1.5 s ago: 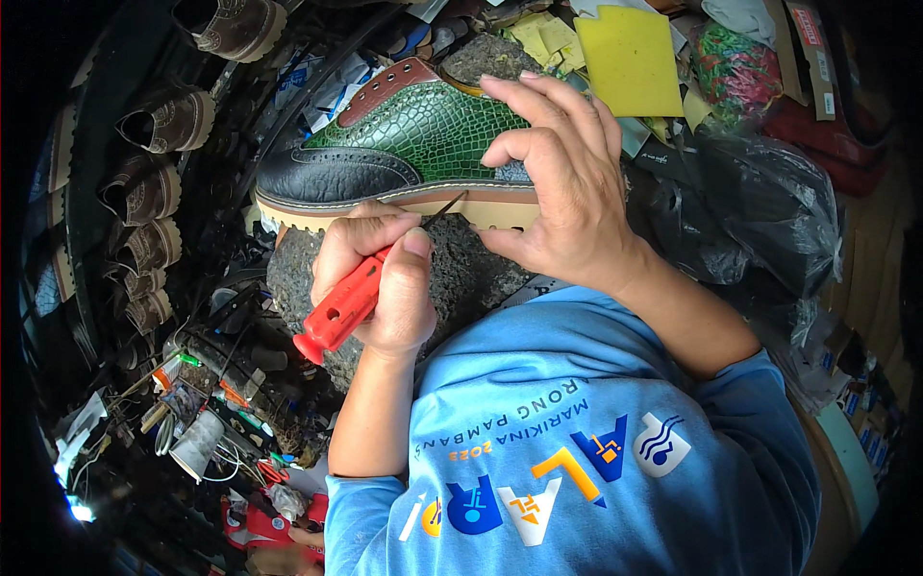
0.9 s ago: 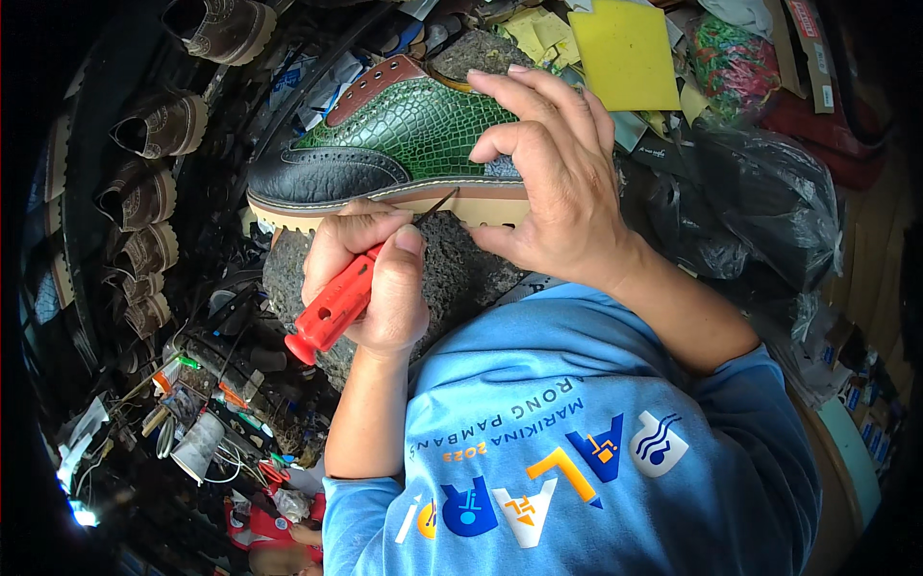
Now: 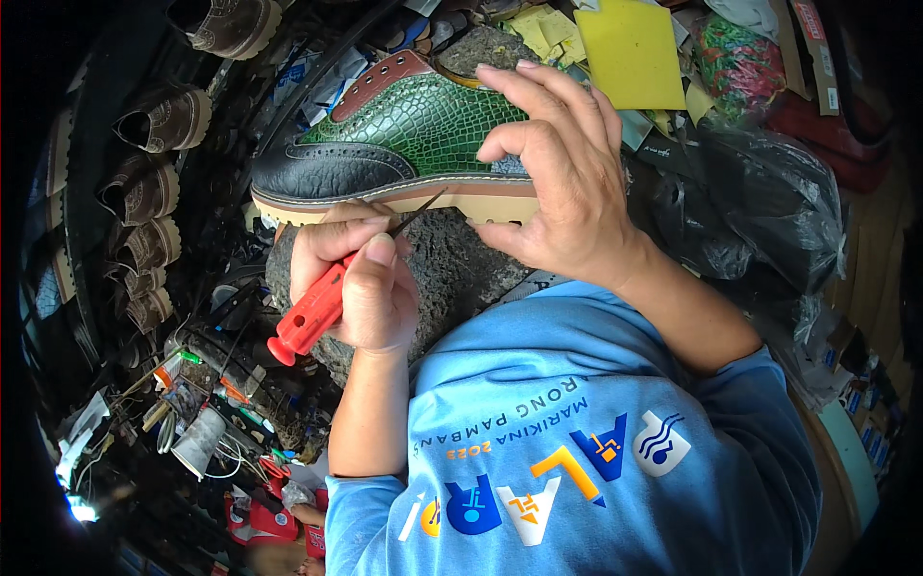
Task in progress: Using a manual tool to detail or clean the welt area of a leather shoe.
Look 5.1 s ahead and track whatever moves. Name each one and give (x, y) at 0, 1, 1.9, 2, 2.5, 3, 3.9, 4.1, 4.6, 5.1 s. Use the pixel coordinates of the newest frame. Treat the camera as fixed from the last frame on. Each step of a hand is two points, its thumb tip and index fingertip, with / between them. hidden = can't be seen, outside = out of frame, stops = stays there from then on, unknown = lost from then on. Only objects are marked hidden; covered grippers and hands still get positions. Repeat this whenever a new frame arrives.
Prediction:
green and black leather brogue shoe: (421, 144) (417, 120) (415, 121) (408, 130) (402, 131) (406, 136) stops
red-handled awl: (336, 292) (276, 325) (281, 370) (281, 370) (298, 341) (269, 370) (334, 291) (335, 290) stops
left hand: (372, 251)/(367, 226) (285, 299)/(290, 283) (283, 342)/(287, 339) (281, 342)/(286, 340) (300, 313)/(303, 314) (271, 333)/(271, 327) (375, 237)/(367, 232) (373, 241)/(369, 230) (381, 230)/(374, 225) (375, 236)/(371, 226)
right hand: (493, 211)/(500, 156) (509, 202)/(479, 169) (510, 196)/(473, 164) (505, 199)/(462, 176) (511, 195)/(472, 170) (505, 204)/(469, 187) (509, 212)/(488, 180) (504, 214)/(488, 186) stops

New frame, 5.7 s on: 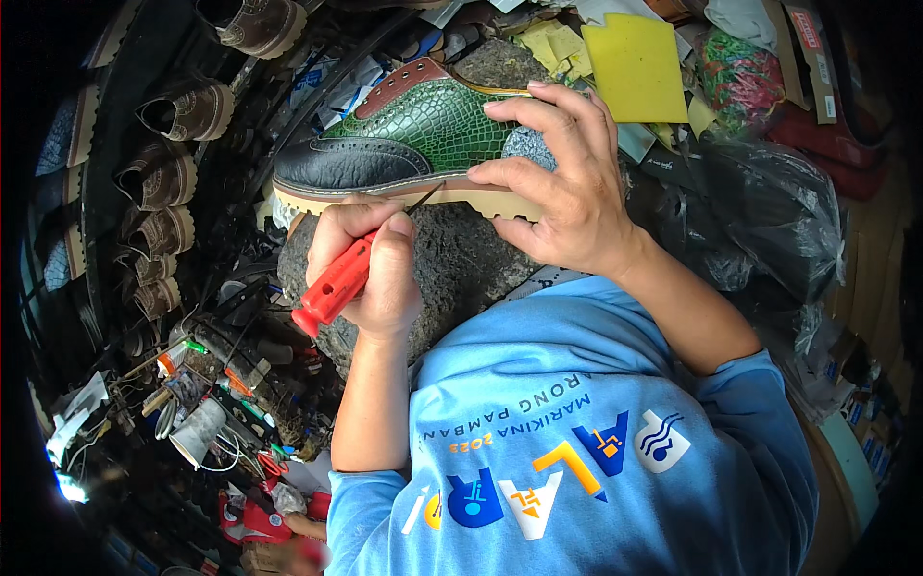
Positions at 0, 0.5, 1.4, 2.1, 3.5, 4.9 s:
green and black leather brogue shoe: (428, 133) (429, 133) (429, 131) (414, 150) (424, 128) (428, 148)
red-handled awl: (352, 269) (360, 265) (350, 266) (294, 341) (318, 290) (329, 308)
left hand: (390, 221)/(386, 212) (403, 220)/(399, 211) (394, 217)/(385, 210) (308, 310)/(310, 308) (357, 245)/(354, 227) (366, 280)/(368, 262)

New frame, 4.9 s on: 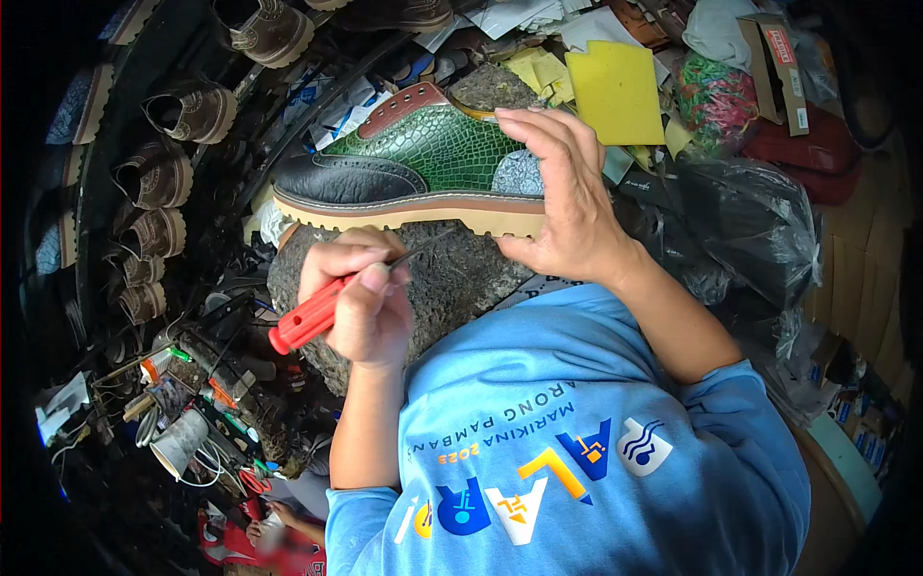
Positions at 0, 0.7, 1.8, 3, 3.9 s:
green and black leather brogue shoe: (428, 160) (439, 155) (445, 151) (446, 154) (466, 148)
red-handled awl: (332, 304) (396, 257) (295, 334) (415, 282) (438, 251)
left hand: (369, 278)/(371, 261) (443, 227)/(442, 217) (309, 304)/(315, 300) (471, 247)/(457, 229) (480, 220)/(472, 208)
right hand: (513, 227)/(509, 126) (508, 227)/(511, 129) (521, 221)/(541, 187) (519, 218)/(551, 150) (514, 214)/(552, 151)

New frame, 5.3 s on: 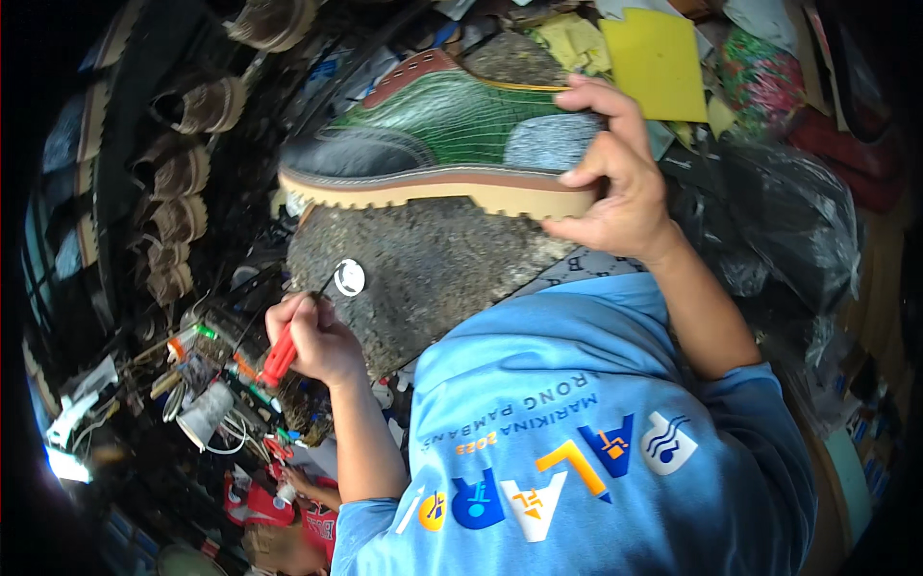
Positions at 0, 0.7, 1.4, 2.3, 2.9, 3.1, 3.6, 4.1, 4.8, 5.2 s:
red-handled awl: (288, 344) (289, 343) (423, 250) (403, 245) (386, 244) (315, 309) (309, 326) (284, 344) (409, 243) (413, 244)
left hand: (297, 307)/(302, 307) (297, 309)/(302, 309) (476, 214)/(467, 202) (450, 219)/(445, 200) (423, 222)/(426, 198) (334, 279)/(344, 267) (313, 300)/(314, 303) (293, 306)/(298, 306) (458, 210)/(454, 204) (465, 212)/(458, 204)
right hand: (553, 203)/(588, 181) (543, 207)/(577, 185) (545, 206)/(582, 189) (541, 206)/(577, 185) (545, 206)/(568, 181) (547, 204)/(568, 181) (556, 201)/(577, 180) (549, 201)/(573, 179) (541, 206)/(571, 188) (542, 211)/(566, 183)

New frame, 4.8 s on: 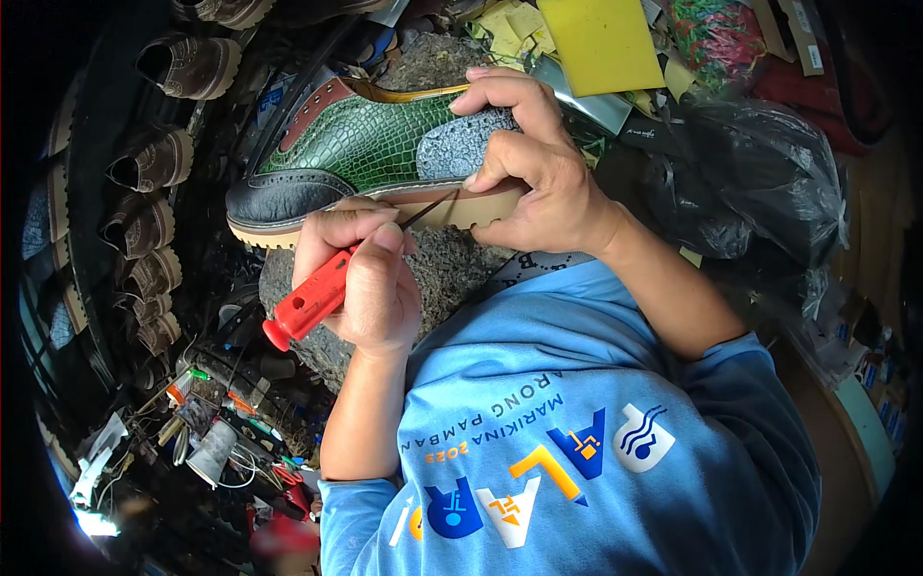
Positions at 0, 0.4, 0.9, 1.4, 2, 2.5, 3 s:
red-handled awl: (337, 278) (340, 278) (332, 277) (314, 275) (311, 272) (311, 280) (312, 271)
left hand: (377, 237)/(376, 230) (384, 238)/(380, 229) (374, 234)/(369, 224) (339, 238)/(346, 227) (345, 237)/(346, 221) (341, 248)/(341, 228) (342, 238)/(349, 214)
right hand: (477, 210)/(500, 188) (480, 214)/(493, 184) (476, 208)/(499, 186) (481, 204)/(482, 177) (484, 202)/(485, 178) (482, 206)/(487, 183) (481, 200)/(483, 170)

